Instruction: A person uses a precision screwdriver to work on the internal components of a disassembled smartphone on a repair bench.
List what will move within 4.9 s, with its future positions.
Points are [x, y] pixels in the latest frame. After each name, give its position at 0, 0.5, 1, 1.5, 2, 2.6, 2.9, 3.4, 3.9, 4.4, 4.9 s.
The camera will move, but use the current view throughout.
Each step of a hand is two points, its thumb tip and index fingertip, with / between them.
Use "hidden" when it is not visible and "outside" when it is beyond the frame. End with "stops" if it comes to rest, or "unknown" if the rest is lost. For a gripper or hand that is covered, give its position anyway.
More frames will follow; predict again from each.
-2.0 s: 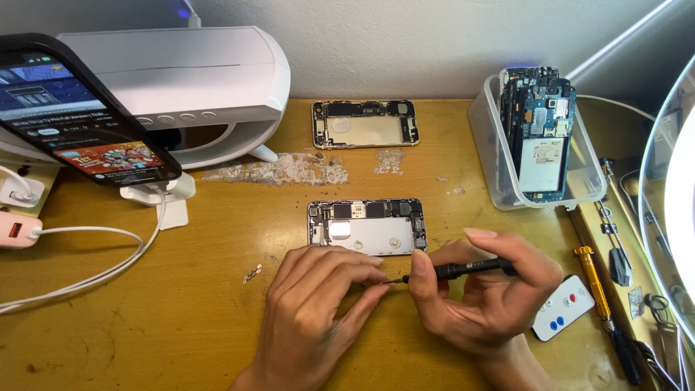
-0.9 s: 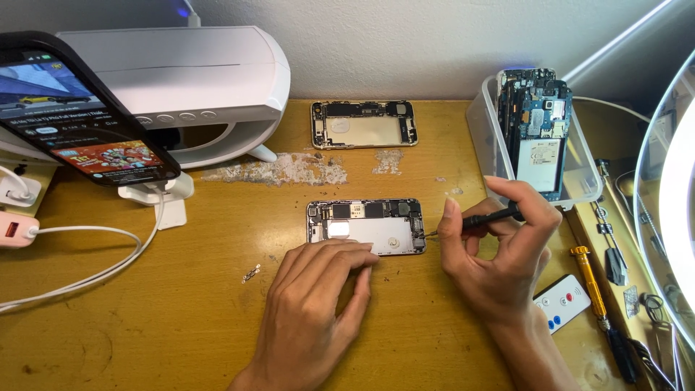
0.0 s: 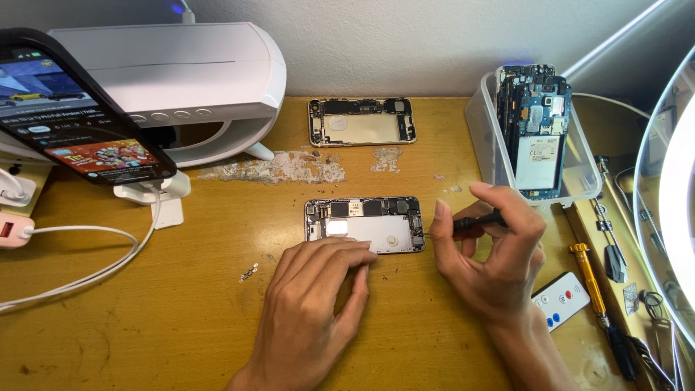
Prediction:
black precision screwdriver: [469, 223] [465, 220] [460, 224] [488, 209] [491, 206] [445, 232] [436, 234] [436, 237] [436, 237] [445, 235] [472, 219]
left hand: [364, 268]/[372, 256] [363, 270]/[370, 256] [362, 270]/[371, 256] [363, 273]/[370, 255] [362, 272]/[369, 258] [381, 280]/[374, 259] [382, 281]/[375, 265] [380, 279]/[372, 267] [383, 279]/[373, 270] [387, 282]/[373, 254] [382, 276]/[373, 251]
right hand: [442, 206]/[481, 195] [447, 219]/[465, 191] [429, 215]/[457, 206] [462, 193]/[509, 174] [465, 194]/[505, 171] [414, 223]/[460, 189] [403, 229]/[447, 192] [404, 228]/[449, 193] [405, 228]/[450, 193] [413, 224]/[463, 195] [439, 204]/[489, 185]

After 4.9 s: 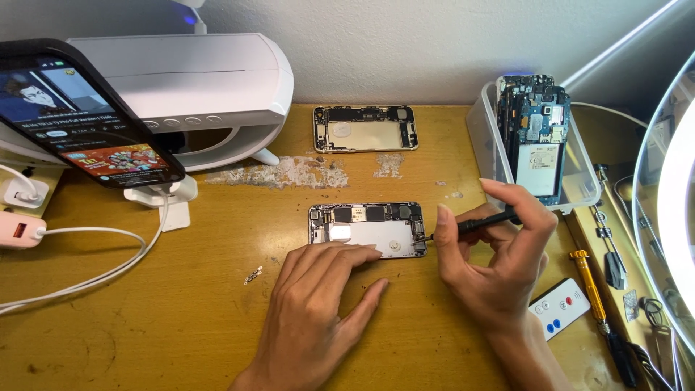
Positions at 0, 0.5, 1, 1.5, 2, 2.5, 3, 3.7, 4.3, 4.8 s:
black precision screwdriver: [474, 225] [470, 226] [455, 233] [453, 235] [456, 230] [460, 227] [470, 233] [472, 244] [451, 268] [430, 283]
small metal bracket: [253, 276] [253, 276] [253, 276] [253, 276] [253, 276] [253, 276] [261, 275] [271, 274] [271, 271] [274, 268]
left hand: [385, 280]/[376, 255] [383, 281]/[377, 256] [384, 280]/[377, 255] [382, 280]/[376, 257] [378, 280]/[376, 257] [370, 278]/[375, 257] [358, 268]/[364, 245] [258, 283]/[250, 281] [248, 280]/[244, 282] [267, 285]/[265, 275]
right hand: [441, 210]/[490, 191] [442, 210]/[484, 194] [422, 223]/[460, 205] [433, 238]/[450, 218] [425, 220]/[460, 205] [432, 220]/[469, 192] [475, 212]/[483, 185] [462, 226]/[443, 217] [426, 243]/[408, 240] [406, 257]/[385, 257]

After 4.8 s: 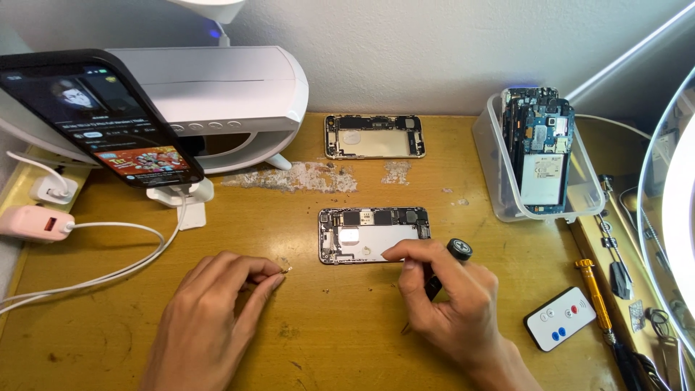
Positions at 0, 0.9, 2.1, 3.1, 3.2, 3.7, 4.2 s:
black precision screwdriver: [435, 283] [432, 284] [433, 283] [440, 282] [448, 279] [445, 263] [461, 258]
small metal bracket: [285, 267] [367, 266] [364, 265] [372, 280] [371, 281] [385, 247] [402, 235]
left hand: [278, 283]/[276, 273] [355, 273]/[350, 273] [361, 267]/[358, 253] [363, 275]/[367, 265] [362, 273]/[368, 266] [333, 254]/[334, 231] [301, 246]/[298, 247]
right hand: [413, 258]/[392, 258] [380, 272]/[373, 261] [377, 278]/[374, 254] [379, 274]/[371, 260] [382, 271]/[374, 258] [397, 261]/[393, 243] [414, 249]/[411, 237]

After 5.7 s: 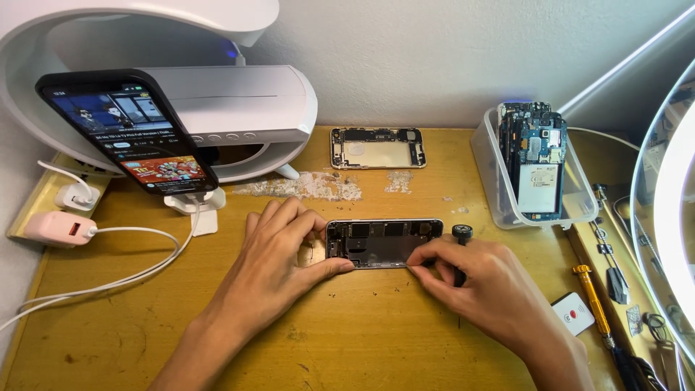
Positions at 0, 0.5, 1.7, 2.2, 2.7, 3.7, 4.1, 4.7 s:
black precision screwdriver: [460, 272] [463, 271] [462, 275] [330, 238] [305, 243] [313, 227] [388, 232] [400, 245]
left hand: [352, 268]/[326, 244] [352, 270]/[324, 246] [350, 269]/[326, 243] [339, 271]/[332, 235] [330, 268]/[319, 241] [340, 266]/[317, 248] [348, 258]/[322, 251] [348, 258]/[322, 251]
right hand: [417, 278]/[409, 269] [420, 275]/[410, 268] [413, 278]/[403, 266] [346, 262]/[331, 255] [325, 255]/[314, 258] [338, 243]/[327, 241] [391, 255]/[379, 245] [419, 267]/[390, 251]

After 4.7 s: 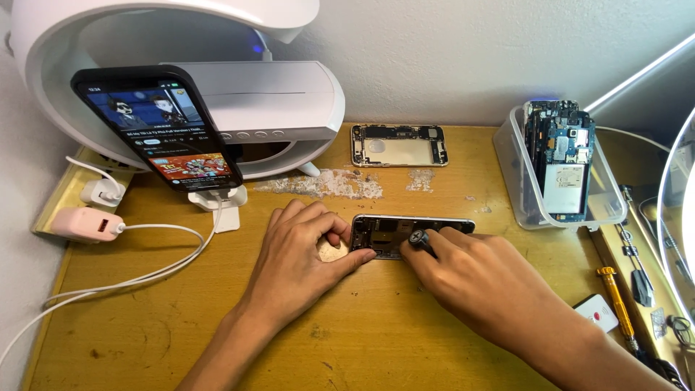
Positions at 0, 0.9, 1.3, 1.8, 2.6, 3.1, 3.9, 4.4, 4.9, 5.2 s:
black precision screwdriver: [424, 243] [444, 241] [448, 242] [446, 245] [420, 245] [426, 244] [445, 243] stops
small metal bracket: hidden [403, 255] [406, 257] [391, 257] [376, 257] [378, 258] [403, 262] [398, 261] [394, 262] [393, 263]
left hand: [372, 256]/[346, 248] [375, 259]/[347, 247] [374, 258]/[346, 246] [366, 250]/[342, 227] [370, 259]/[366, 256] stops
right hand: [443, 266]/[413, 249] [414, 265]/[422, 254] [417, 265]/[427, 255] [402, 276]/[407, 261] [383, 269]/[395, 260] [390, 269]/[395, 256] [414, 272]/[420, 266] [412, 271]/[420, 268] [406, 274]/[411, 267] [405, 276]/[408, 265]

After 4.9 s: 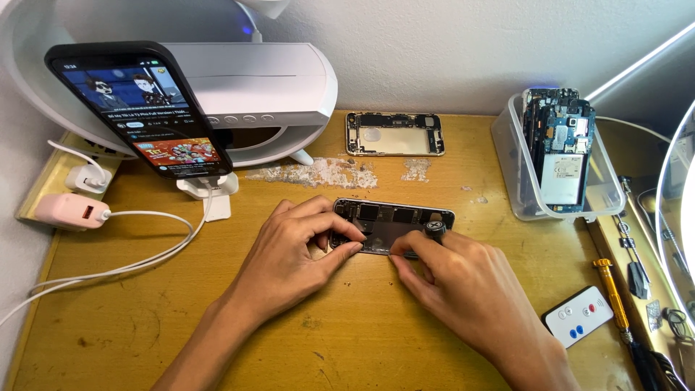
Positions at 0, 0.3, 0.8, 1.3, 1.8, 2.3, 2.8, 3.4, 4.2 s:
black precision screwdriver: [434, 236] [436, 234] [417, 243] [405, 239] [417, 235] [425, 234] [432, 233] [431, 236] [436, 233]
small metal bracket: [387, 253] [385, 253] [367, 253] [367, 251] [367, 249] hidden hidden hidden hidden
right hand: [399, 265]/[404, 258] [398, 267]/[401, 256] [379, 257]/[390, 253] [376, 255]/[388, 255] [377, 256]/[380, 245] [388, 258]/[394, 249] [399, 263]/[405, 254] [398, 267]/[397, 257] [402, 265]/[402, 251]

